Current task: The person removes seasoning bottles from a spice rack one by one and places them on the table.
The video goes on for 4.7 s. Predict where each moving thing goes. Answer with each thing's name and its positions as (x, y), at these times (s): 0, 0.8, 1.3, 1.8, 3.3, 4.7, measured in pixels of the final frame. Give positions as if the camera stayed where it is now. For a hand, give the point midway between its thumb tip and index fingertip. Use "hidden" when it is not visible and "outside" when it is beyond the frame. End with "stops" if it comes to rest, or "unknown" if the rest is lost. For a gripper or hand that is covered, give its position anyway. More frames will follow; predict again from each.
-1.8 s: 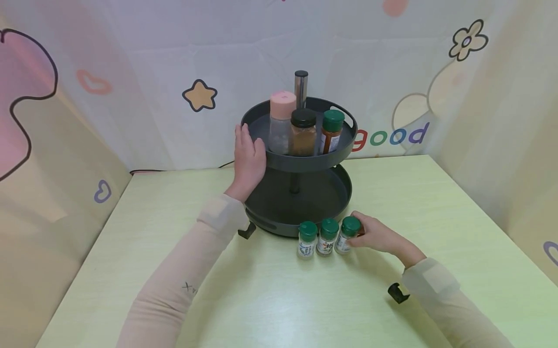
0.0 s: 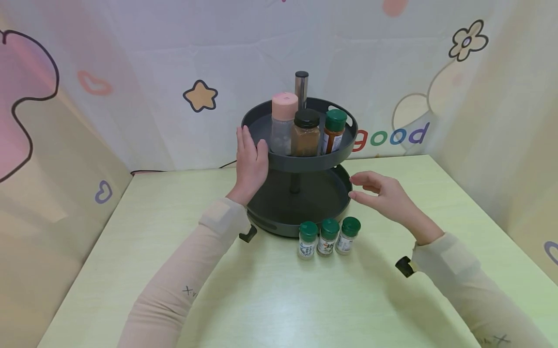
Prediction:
right hand: (348, 186) (349, 155) (346, 144) (338, 139) (326, 138) (326, 129)

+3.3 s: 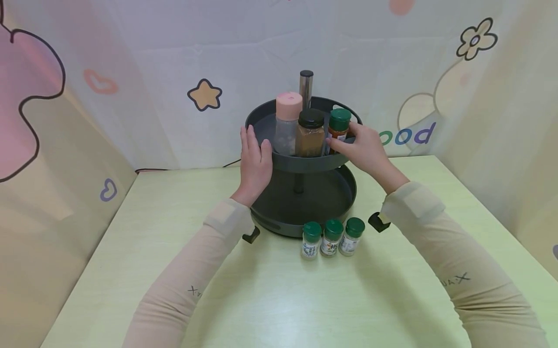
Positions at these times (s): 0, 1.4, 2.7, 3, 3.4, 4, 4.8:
green-capped bottle of red spice: (338, 130) (337, 125) (352, 120) (358, 123) (367, 129) (372, 140) (377, 158)
right hand: (330, 138) (330, 129) (343, 123) (349, 126) (356, 131) (360, 142) (366, 159)

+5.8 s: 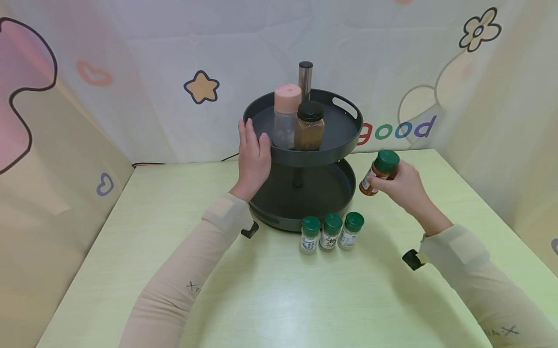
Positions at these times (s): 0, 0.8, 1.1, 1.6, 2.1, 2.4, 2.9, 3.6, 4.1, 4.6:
green-capped bottle of red spice: (379, 173) (378, 188) (378, 194) (377, 201) (376, 209) (375, 213) (373, 219) (371, 226) stops
right hand: (368, 171) (367, 187) (367, 192) (366, 201) (366, 209) (364, 213) (362, 221) (363, 228) stops

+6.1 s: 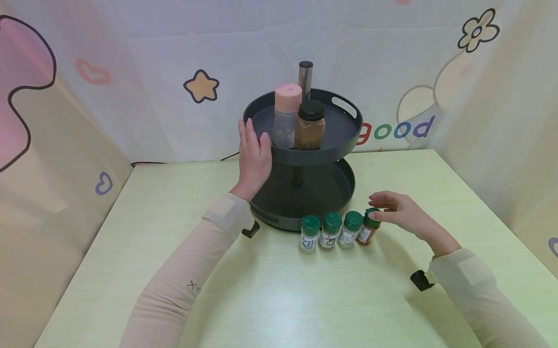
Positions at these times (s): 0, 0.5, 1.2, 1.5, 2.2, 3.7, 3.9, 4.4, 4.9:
right hand: (365, 204) (368, 187) (367, 176) (365, 171) (357, 159) (333, 133) (328, 133) (319, 131) (314, 130)

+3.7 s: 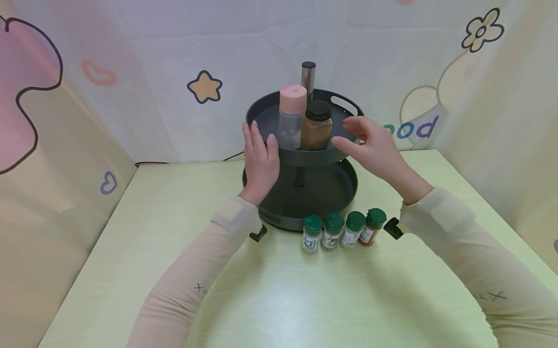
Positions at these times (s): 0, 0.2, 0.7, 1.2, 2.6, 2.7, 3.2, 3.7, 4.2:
right hand: (336, 133) (332, 133) (323, 131) (318, 131) (316, 132) (317, 131) (318, 129) (320, 127) (324, 120)

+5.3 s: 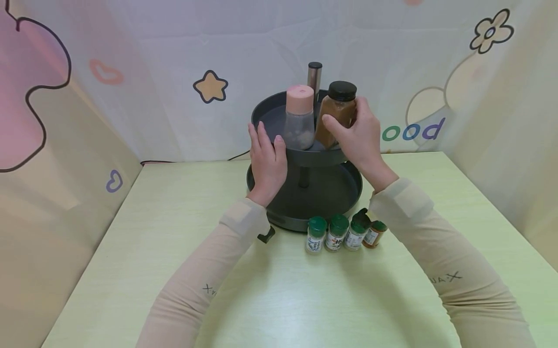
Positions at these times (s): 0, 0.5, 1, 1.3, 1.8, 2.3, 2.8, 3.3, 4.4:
black-lidded jar of brown spice: (337, 115) (343, 111) (351, 108) (357, 109) (364, 112) (375, 119) (384, 127) (390, 137) (405, 158)
right hand: (334, 114) (339, 107) (346, 104) (352, 107) (358, 112) (368, 118) (376, 126) (383, 134) (397, 155)

